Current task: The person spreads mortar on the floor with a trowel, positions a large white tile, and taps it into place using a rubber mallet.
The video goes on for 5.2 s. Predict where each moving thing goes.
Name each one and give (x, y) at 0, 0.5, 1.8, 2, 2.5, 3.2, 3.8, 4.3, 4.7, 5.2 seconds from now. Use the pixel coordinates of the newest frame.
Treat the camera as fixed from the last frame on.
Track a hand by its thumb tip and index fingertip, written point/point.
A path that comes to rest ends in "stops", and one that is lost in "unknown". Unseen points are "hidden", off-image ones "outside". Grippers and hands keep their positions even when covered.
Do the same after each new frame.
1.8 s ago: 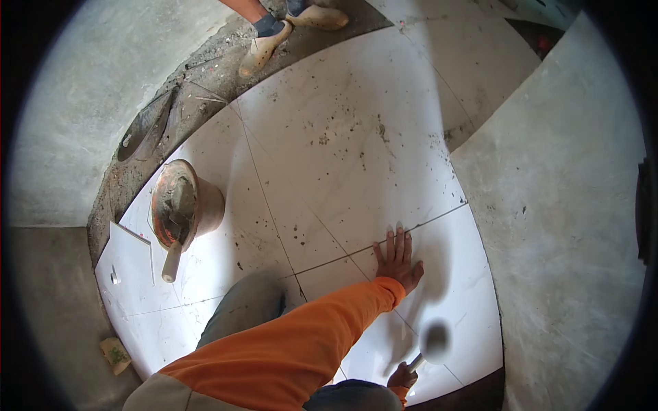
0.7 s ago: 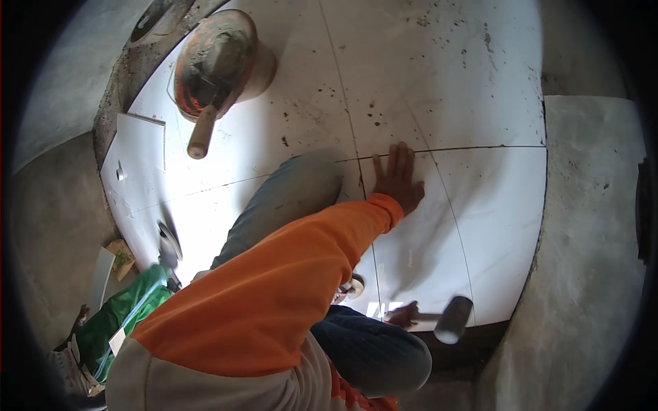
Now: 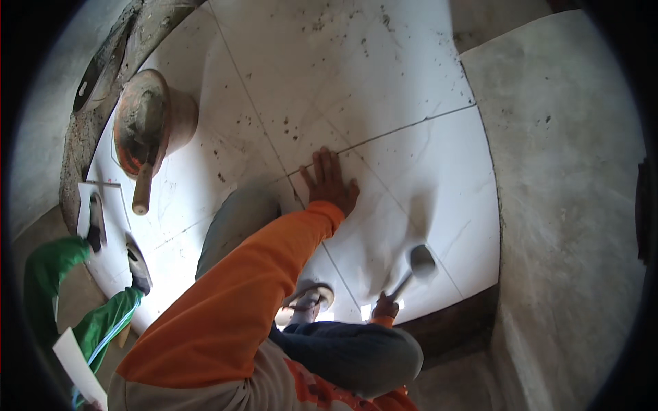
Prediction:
rubber mallet with wooden handle: (408, 277) (420, 267) (447, 278) (420, 252) (429, 271) (435, 257) (417, 264) (407, 286) (401, 287) (392, 262)
right hand: (388, 289)/(385, 296) (397, 272)/(392, 281) (413, 259)/(407, 267) (402, 271)/(397, 278) (398, 277)/(394, 285) (407, 273)/(404, 281) (402, 281)/(396, 289) (390, 280)/(391, 281) (391, 277)/(392, 275) (387, 275)/(387, 277)

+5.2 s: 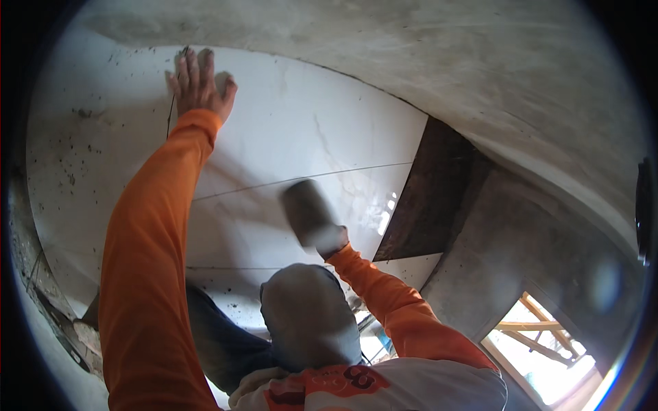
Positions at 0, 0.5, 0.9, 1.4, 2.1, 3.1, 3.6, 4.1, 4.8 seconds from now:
rubber mallet with wooden handle: (311, 219) (316, 196) (309, 190) (322, 180) (321, 181) (295, 156) (335, 186) (296, 180) (346, 192)
left hand: (229, 83)/(213, 56) (235, 83)/(212, 58) (232, 79)/(209, 54) (239, 83)/(226, 58) (240, 82)/(225, 54) (216, 71)/(202, 48) (201, 230)/(168, 231) (216, 227)/(182, 220) (210, 230)/(175, 224)
right hand: (319, 233)/(322, 233) (321, 224)/(322, 221) (325, 213)/(332, 219) (321, 208)/(334, 215) (326, 207)/(335, 212) (308, 205)/(311, 215) (316, 222)/(322, 235) (324, 211)/(319, 222) (319, 230)/(313, 234)

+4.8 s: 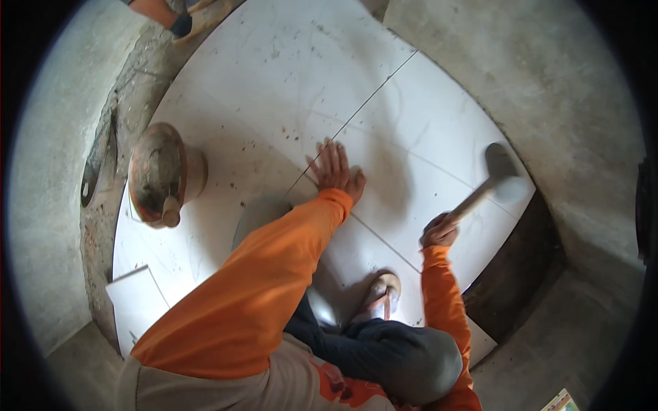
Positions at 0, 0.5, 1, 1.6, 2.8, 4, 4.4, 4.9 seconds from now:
rubber mallet with wooden handle: (481, 191) (455, 183) (461, 174) (475, 179) (469, 181) (440, 209) (412, 213) (386, 225)
left hand: (356, 170)/(335, 143) (360, 171)/(342, 140) (355, 169)/(340, 138) (343, 182)/(346, 155) (378, 228)/(387, 206) (384, 230)/(401, 208) (375, 260)/(391, 237) (367, 259)/(378, 240)
right hand: (449, 215)/(435, 226) (448, 210)/(435, 225) (453, 206)/(437, 221) (456, 206)/(441, 224) (461, 211)/(452, 222) (432, 249)/(428, 255) (446, 284)/(457, 286) (409, 276)/(429, 271)

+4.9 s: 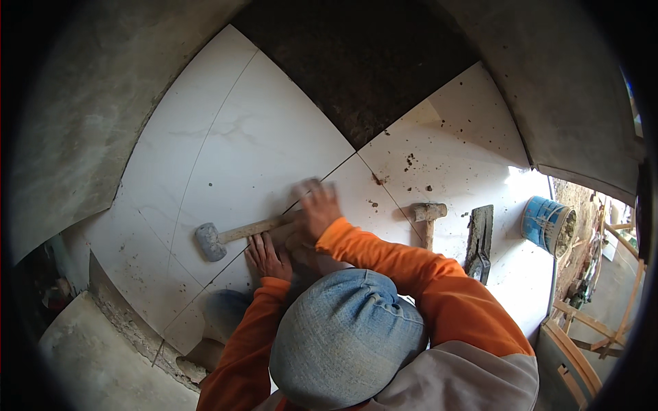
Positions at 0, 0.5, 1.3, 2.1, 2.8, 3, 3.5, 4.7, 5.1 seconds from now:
rubber mallet with wooden handle: (244, 231) (219, 230) (413, 109) (396, 87) (420, 69) (400, 93) (407, 66) (409, 48) (429, 85)
left hand: (281, 249)/(265, 234) (242, 223)/(243, 213) (352, 106)/(349, 104) (315, 109)/(314, 98) (312, 105)/(316, 102) (309, 104)/(315, 102) (307, 103)/(317, 101) (294, 199)/(282, 175) (260, 258)/(238, 255)
right hand: (297, 216)/(299, 188) (270, 246)/(261, 225) (448, 89)/(448, 83) (442, 60)/(447, 45) (445, 62)/(446, 48) (437, 57)/(442, 53) (435, 61)/(427, 47) (416, 83)/(415, 68) (414, 107)/(415, 95)

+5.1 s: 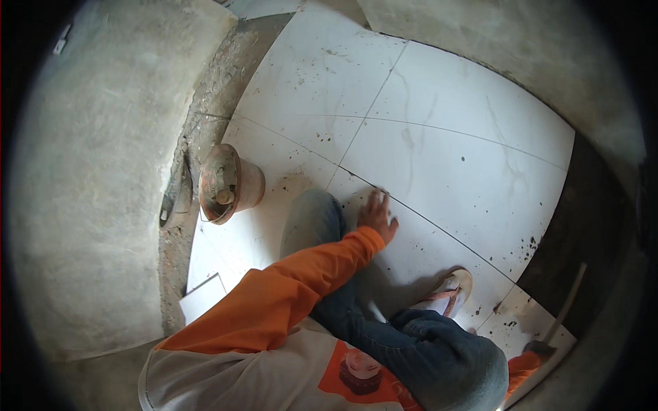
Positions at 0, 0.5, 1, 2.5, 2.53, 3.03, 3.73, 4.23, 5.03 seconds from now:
rubber mallet with wooden handle: (562, 313) (546, 341) (543, 333) stops
metal putty knife: (388, 385) (388, 385) (388, 385) (408, 47) (408, 47) (402, 59) (359, 127) (361, 159) (334, 160)
left hand: (395, 220)/(389, 195) (358, 148)/(339, 134) (357, 155)/(348, 150) (348, 121)/(354, 120) (345, 119)/(352, 118) (318, 117)/(325, 117) (295, 183)/(298, 180) unknown
right hand: (541, 304)/(548, 301) (528, 348)/(530, 348) (470, 386)/(478, 396) (408, 60)/(410, 67) (407, 61)/(408, 66) (400, 98)/(407, 89) (352, 167)/(360, 162) (365, 197)/(371, 196) (338, 172)/(345, 180)

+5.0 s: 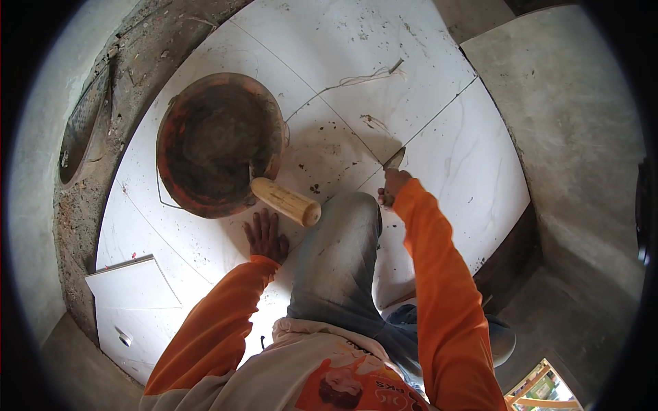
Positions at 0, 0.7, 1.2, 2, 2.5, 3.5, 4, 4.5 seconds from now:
metal putty knife: (393, 165) (418, 158) (398, 177) (450, 265) (484, 302) (428, 328) hidden hidden
thin guide string tied to a nail: (334, 87) (334, 87) (334, 87) (334, 87) (334, 87) (334, 87) (334, 87) (346, 77)
right hand: (381, 173)/(382, 183) (421, 176)/(415, 181) (409, 191)/(413, 190) (453, 272)/(458, 272) (482, 305)/(482, 304) (422, 335)/(423, 338) (430, 307)/(431, 309) (457, 298)/(458, 298)

